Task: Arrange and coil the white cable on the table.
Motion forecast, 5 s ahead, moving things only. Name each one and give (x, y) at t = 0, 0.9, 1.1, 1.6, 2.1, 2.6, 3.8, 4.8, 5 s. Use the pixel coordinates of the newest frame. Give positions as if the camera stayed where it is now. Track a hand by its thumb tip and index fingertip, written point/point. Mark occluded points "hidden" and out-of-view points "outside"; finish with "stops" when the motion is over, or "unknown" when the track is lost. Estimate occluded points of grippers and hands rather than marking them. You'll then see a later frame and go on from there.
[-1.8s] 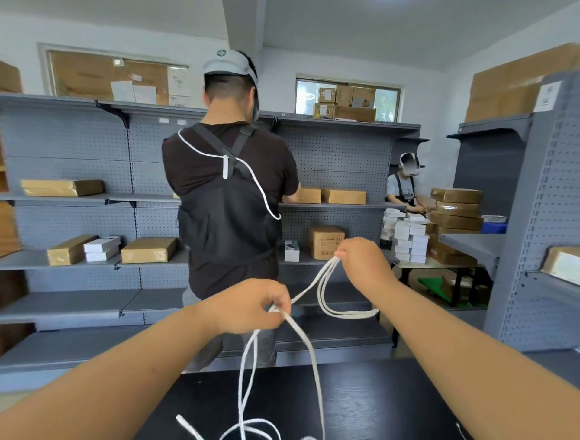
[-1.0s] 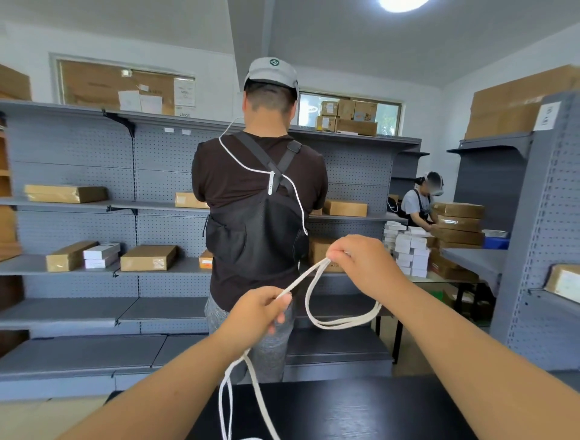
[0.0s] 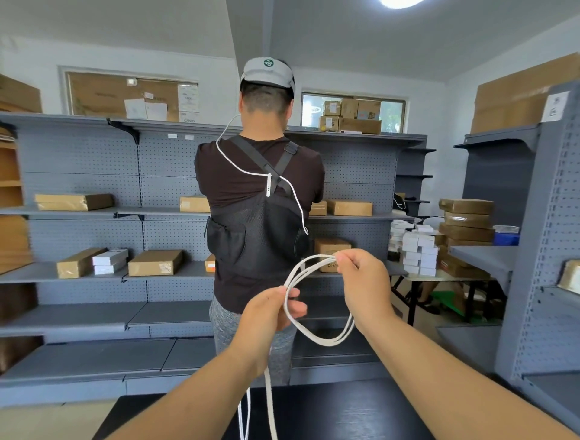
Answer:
white cable: (315, 301) (284, 304) (284, 316) (293, 316) (300, 304) (294, 322) (284, 285) (283, 337) (274, 378)
left hand: (283, 287)/(301, 291) (267, 259)/(265, 273) (279, 268)/(271, 284) (281, 292)/(286, 298) (275, 279)/(274, 294) (281, 281)/(274, 299) (231, 258)/(246, 269) (257, 304)/(263, 320) (252, 339)/(251, 357)
right hand: (343, 251)/(332, 255) (322, 274)/(319, 287) (299, 268)/(300, 257) (312, 267)/(306, 269) (335, 273)/(322, 281) (299, 282)/(299, 284) (289, 245)/(293, 253) (314, 315)/(301, 315) (304, 357)/(291, 357)

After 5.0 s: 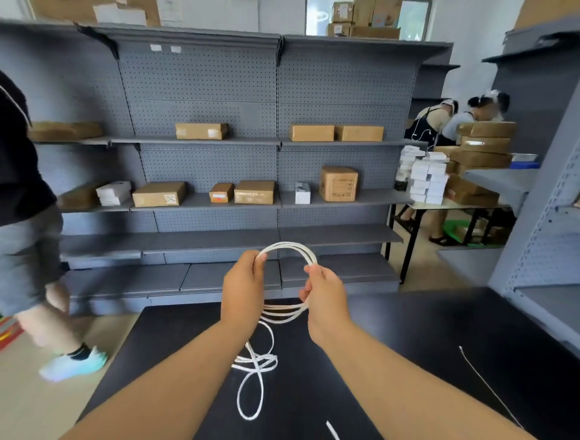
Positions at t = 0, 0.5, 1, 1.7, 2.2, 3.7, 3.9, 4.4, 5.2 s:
white cable: (285, 284) (277, 342) (289, 344) (297, 342) (285, 359) (301, 374) (300, 375) (304, 363) (292, 376)
left hand: (261, 249)/(261, 267) (260, 299)/(254, 315) (276, 318)/(280, 328) (268, 323)/(265, 317) (268, 316)/(271, 330) (272, 336)/(286, 342) (276, 326)/(286, 329) (285, 331)/(298, 333) (287, 328)/(284, 350)
right hand: (314, 266)/(300, 266) (297, 314)/(292, 314) (311, 311)/(304, 320) (332, 323)/(317, 327) (306, 327)/(313, 321) (306, 326)/(300, 344) (302, 330)/(300, 345) (313, 317)/(311, 330) (299, 336)/(302, 336)

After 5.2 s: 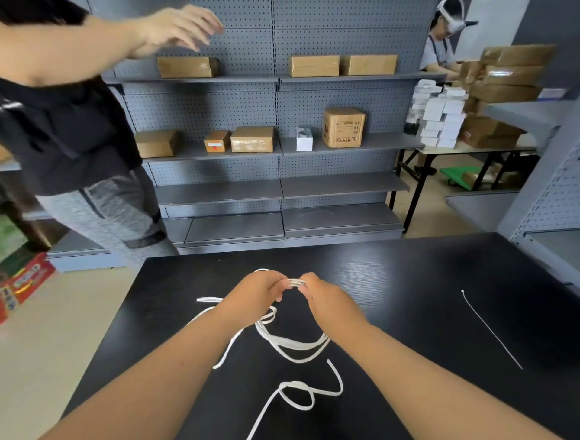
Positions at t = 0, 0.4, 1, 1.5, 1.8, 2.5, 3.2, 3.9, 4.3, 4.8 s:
white cable: (291, 320) (296, 312) (299, 307) (286, 303) (279, 309) (297, 298) (289, 292) (289, 313) (293, 305) (284, 303)
left hand: (286, 275)/(283, 296) (280, 280)/(293, 296) (276, 274)/(281, 281) (272, 262)/(274, 270) (274, 265)/(274, 268) (282, 280)/(289, 292) (270, 260)/(270, 264) (279, 277)/(278, 282) (275, 279)/(277, 292) (264, 266)/(257, 277)
right hand: (299, 283)/(301, 282) (308, 273)/(311, 277) (316, 267)/(315, 274) (307, 275)/(302, 284) (294, 278)/(307, 245) (320, 259)/(314, 262) (316, 282)/(306, 286) (296, 278)/(290, 277) (310, 264)/(305, 267) (308, 271)/(298, 281)

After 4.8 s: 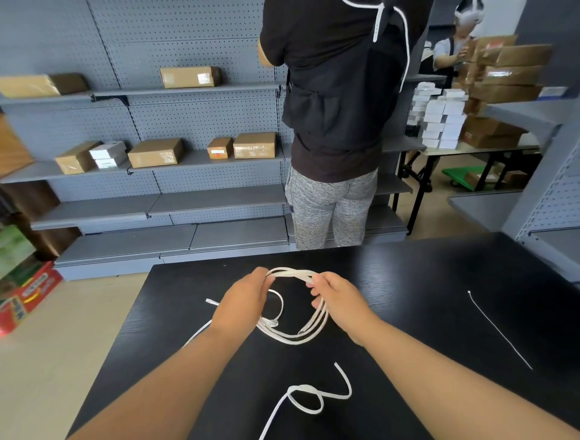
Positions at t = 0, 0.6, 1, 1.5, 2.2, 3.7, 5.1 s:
white cable: (292, 307) (295, 310) (297, 301) (295, 291) (303, 285) (311, 271) (303, 280)
left hand: (271, 271)/(265, 282) (280, 279)/(280, 279) (284, 311)/(283, 304) (275, 280)/(284, 290) (294, 286)/(300, 293) (277, 256)/(292, 258) (281, 253)/(295, 260)
right hand: (315, 274)/(305, 285) (297, 273)/(295, 279) (303, 263)/(298, 266) (303, 256)/(296, 262) (322, 250)/(316, 256) (344, 249)/(331, 253) (323, 233)/(314, 247)

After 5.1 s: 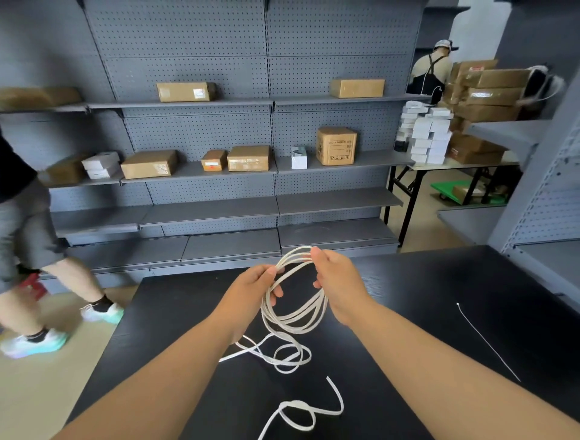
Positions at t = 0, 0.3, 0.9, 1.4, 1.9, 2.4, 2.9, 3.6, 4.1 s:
white cable: (295, 292) (292, 296) (291, 296) (290, 283) (289, 292) (308, 262) (321, 231) (316, 239) (311, 251)
left hand: (273, 265)/(287, 273) (275, 264)/(288, 269) (274, 261)/(285, 271) (269, 262)/(273, 270) (275, 256)/(270, 269) (267, 260)/(296, 274) (306, 270)/(312, 279) (167, 259)/(172, 264) (282, 255)/(281, 269)
right hand: (314, 246)/(305, 259) (310, 246)/(298, 251) (304, 253)/(300, 268) (314, 252)/(303, 264) (283, 256)/(283, 254) (303, 222)/(301, 231) (315, 182)/(314, 197) (302, 196)/(301, 206) (295, 210)/(295, 222)

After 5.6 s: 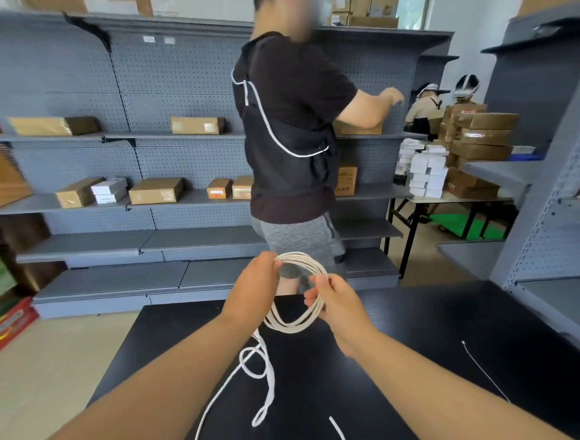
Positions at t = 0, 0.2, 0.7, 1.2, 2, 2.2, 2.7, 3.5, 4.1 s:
white cable: (294, 293) (283, 297) (302, 310) (317, 277) (297, 289) (296, 293) (308, 305) (334, 241) (300, 225)
left hand: (279, 256)/(274, 270) (280, 257)/(273, 267) (287, 282)/(291, 297) (299, 270)/(305, 277) (282, 263)/(273, 271) (285, 265)/(276, 267) (284, 266)/(292, 291) (253, 250)/(251, 289) (190, 245)/(195, 252)
right hand: (317, 274)/(306, 281) (305, 272)/(315, 258) (301, 271)/(298, 271) (343, 244)/(333, 241) (318, 275)/(313, 276) (305, 272)/(309, 261) (306, 273)/(309, 276) (342, 206)/(341, 212) (308, 188)/(305, 197)

